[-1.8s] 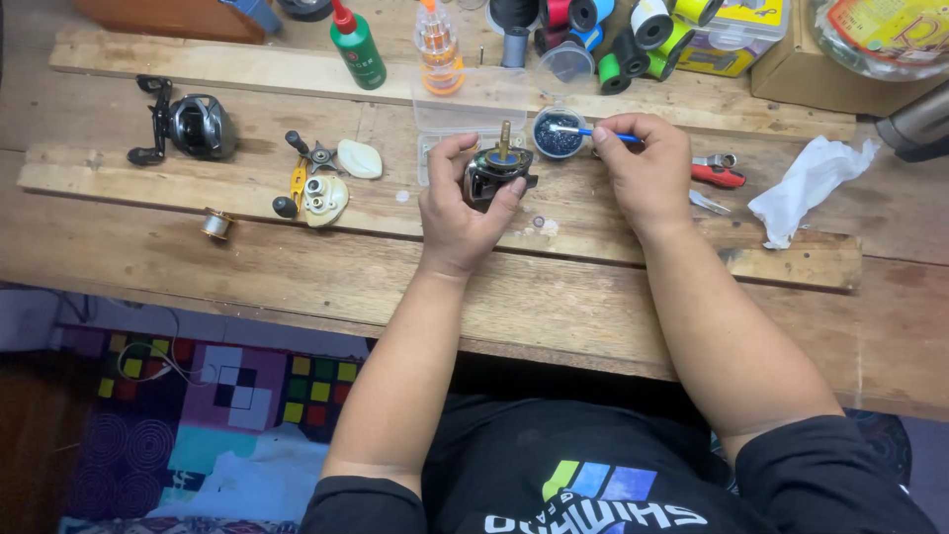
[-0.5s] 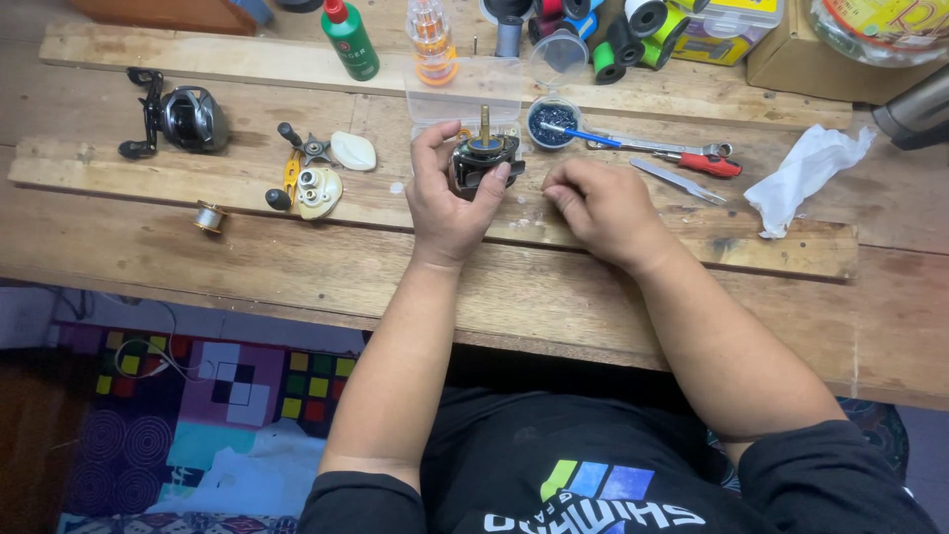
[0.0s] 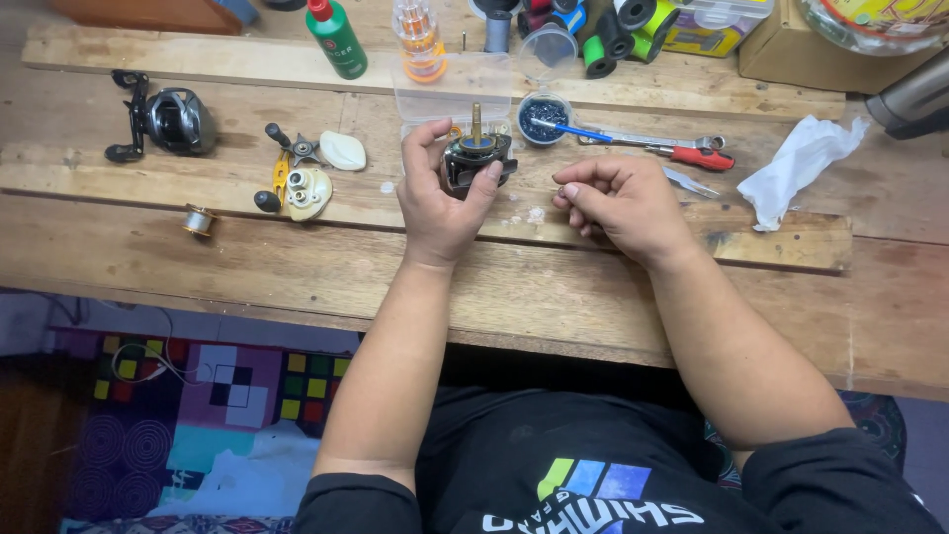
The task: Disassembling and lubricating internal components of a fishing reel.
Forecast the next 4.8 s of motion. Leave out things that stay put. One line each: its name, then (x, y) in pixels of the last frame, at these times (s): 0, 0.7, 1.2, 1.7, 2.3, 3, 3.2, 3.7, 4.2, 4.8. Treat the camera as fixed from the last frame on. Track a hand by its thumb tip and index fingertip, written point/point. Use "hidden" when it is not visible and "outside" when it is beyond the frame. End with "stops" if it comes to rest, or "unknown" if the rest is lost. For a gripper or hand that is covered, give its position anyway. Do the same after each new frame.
right hand: (567, 191)/(557, 180) (562, 203)/(550, 179) (558, 209)/(548, 188) (558, 202)/(550, 184) (566, 192)/(556, 179) (570, 191)/(557, 184) (567, 199)/(556, 190) (575, 201)/(558, 199) (563, 197)/(546, 178) (563, 204)/(554, 190)

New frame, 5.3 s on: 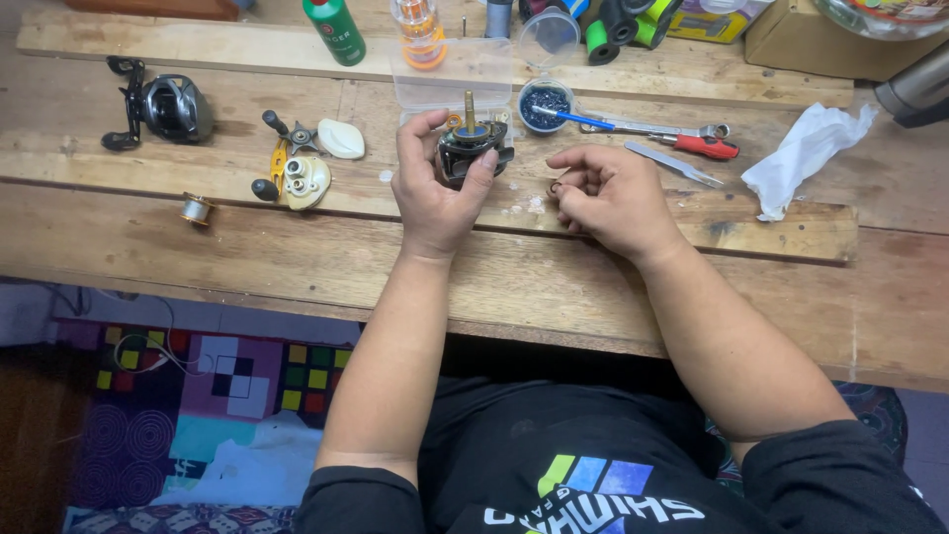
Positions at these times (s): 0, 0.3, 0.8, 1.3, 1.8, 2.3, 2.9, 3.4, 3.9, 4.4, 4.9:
black reel frame with brass shaft: (470, 150) (419, 151) (346, 165) (414, 148) (519, 141) (517, 146) (514, 154) (520, 157) (525, 155) (530, 164) (532, 169)
small blue-handled brush: (574, 117) (574, 117) (574, 117) (574, 117) (580, 108) (593, 93) (623, 90) (605, 88) (627, 110) (618, 119) (609, 123)
small metal ring washer: (555, 188) hidden hidden hidden (427, 177) stops
left hand: (487, 152)/(441, 116) (436, 148)/(384, 124) (364, 155)/(308, 142) (444, 157)/(371, 114) (544, 157)/(493, 112) (539, 157)/(486, 112) (538, 161)/(487, 115) (542, 167)/(490, 119) (545, 163)/(504, 132) (546, 167)/(527, 137) (547, 169)/(533, 139)
right hand: (563, 196)/(548, 169) (516, 197)/(507, 192) (433, 186)/(421, 184) (500, 165)/(494, 159) (585, 118)/(594, 89) (607, 107)/(605, 85) (619, 96)/(630, 87) (602, 100)/(597, 81) (633, 103)/(623, 104) (620, 108)/(621, 110) (610, 111)/(613, 113)

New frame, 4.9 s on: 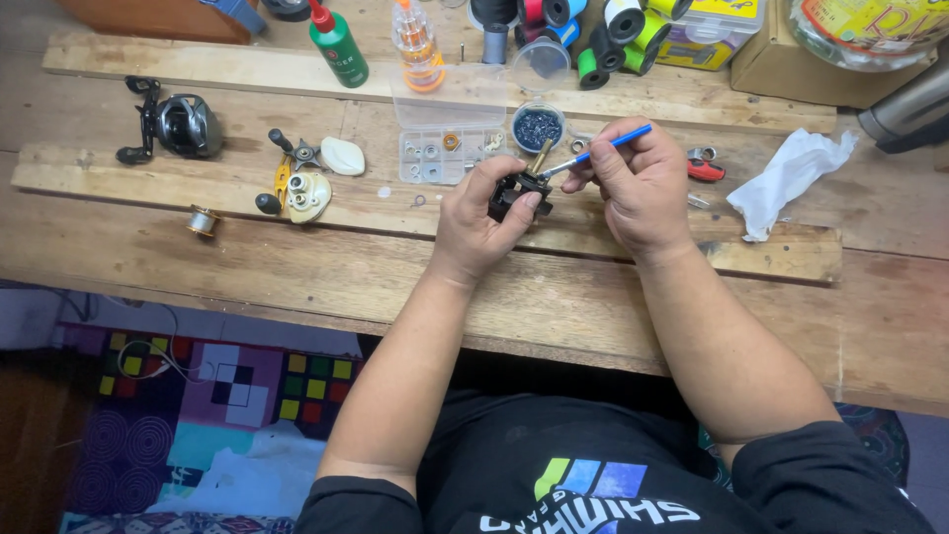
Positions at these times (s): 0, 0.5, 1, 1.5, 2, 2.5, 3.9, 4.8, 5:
small blue-handled brush: (596, 150) (598, 152) (594, 156) (584, 182) (592, 181) (598, 175) (595, 162) stops
right hand: (598, 139)/(601, 140) (599, 140)/(603, 142) (594, 152)/(595, 146) (569, 183)/(567, 181) (583, 175)/(579, 177) (588, 171)/(581, 171) (592, 159)/(589, 155) (598, 163)/(593, 159) (589, 167)/(585, 160)

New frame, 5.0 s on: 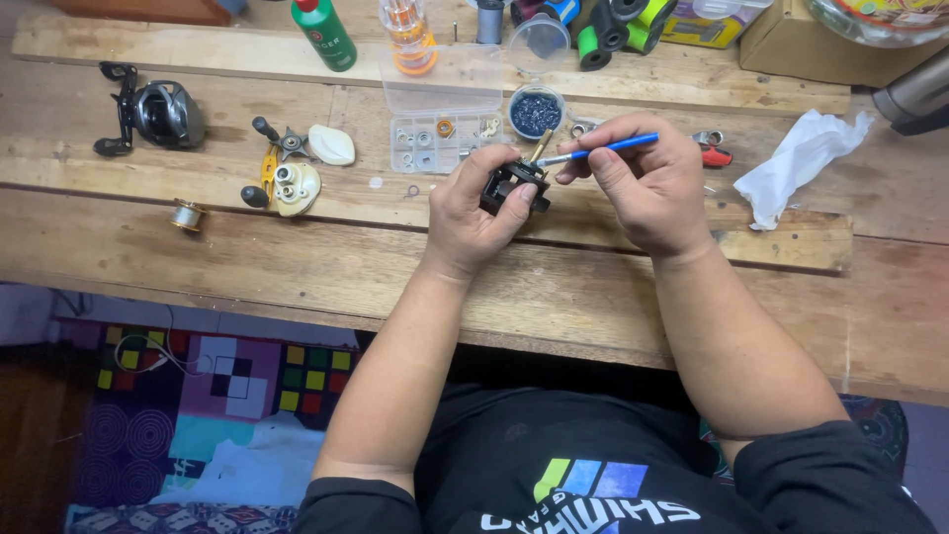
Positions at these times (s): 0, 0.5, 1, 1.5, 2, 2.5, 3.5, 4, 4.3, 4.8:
small blue-handled brush: (598, 150) (598, 151) (616, 118) (578, 115) (620, 112) (596, 138) (602, 141) (597, 143) (597, 146) (586, 145)
left hand: (531, 184)/(515, 155) (530, 184)/(514, 156) (515, 176)/(497, 149) (515, 177)/(493, 145) (520, 179)/(498, 148) (527, 179)/(509, 150) (527, 181)/(512, 153) (523, 179)/(507, 152) stops
right hand: (590, 151)/(586, 144) (589, 152)/(584, 149) (609, 117)/(606, 111) (561, 115)/(563, 107) (623, 106)/(619, 105) (600, 136)/(593, 130) (604, 142)/(599, 134) (597, 145)/(592, 137) (597, 145)/(592, 140) (587, 146)/(581, 136)

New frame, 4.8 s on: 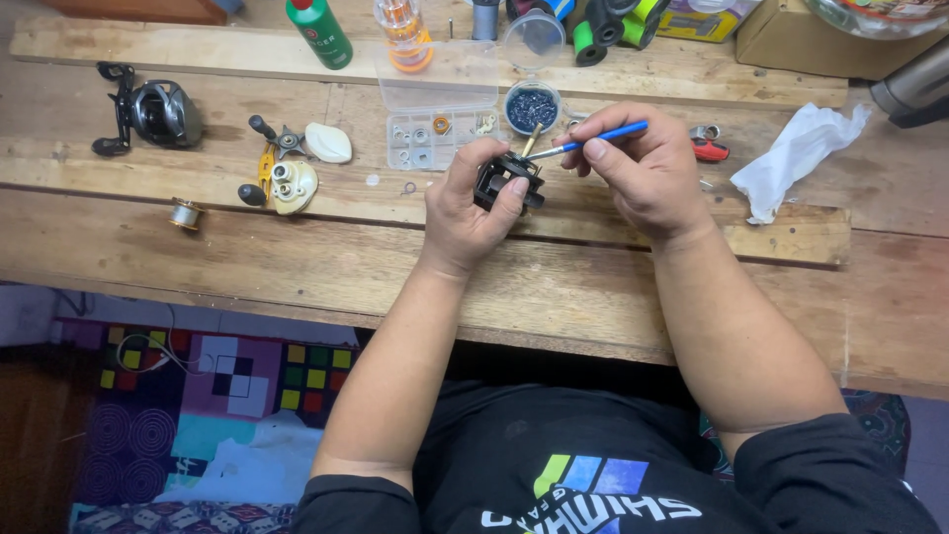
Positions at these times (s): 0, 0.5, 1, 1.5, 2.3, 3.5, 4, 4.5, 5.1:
small blue-handled brush: (586, 142) (587, 144) (595, 145) (580, 106) (608, 125) (594, 141) (595, 143) (593, 144) (584, 145)
right hand: (587, 144)/(580, 134) (583, 145)/(581, 137) (589, 142)/(587, 139) (568, 108)/(571, 96) (612, 122)/(611, 115) (591, 141)/(589, 134) (590, 142)/(586, 138) (588, 142)/(583, 139) (582, 146)/(577, 138)

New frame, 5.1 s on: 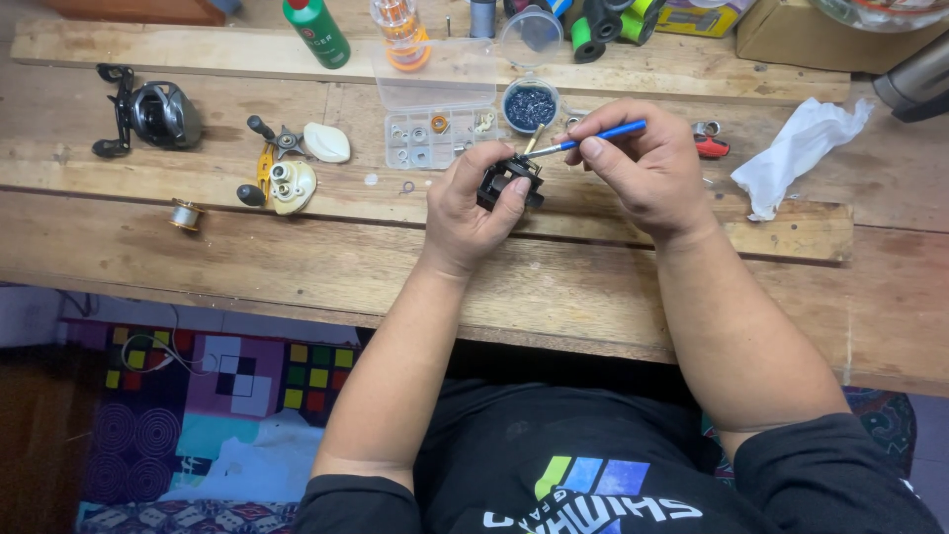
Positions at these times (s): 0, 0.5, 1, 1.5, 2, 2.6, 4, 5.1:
small blue-handled brush: (584, 141) (593, 143) (600, 133) (595, 135) (593, 135) (599, 101) (593, 133) (596, 128)
right hand: (582, 142)/(576, 134) (589, 142)/(585, 138) (595, 126)/(595, 128) (587, 123)/(593, 132) (584, 126)/(589, 133) (595, 103)/(593, 90) (580, 124)/(586, 134) (588, 118)/(592, 126)

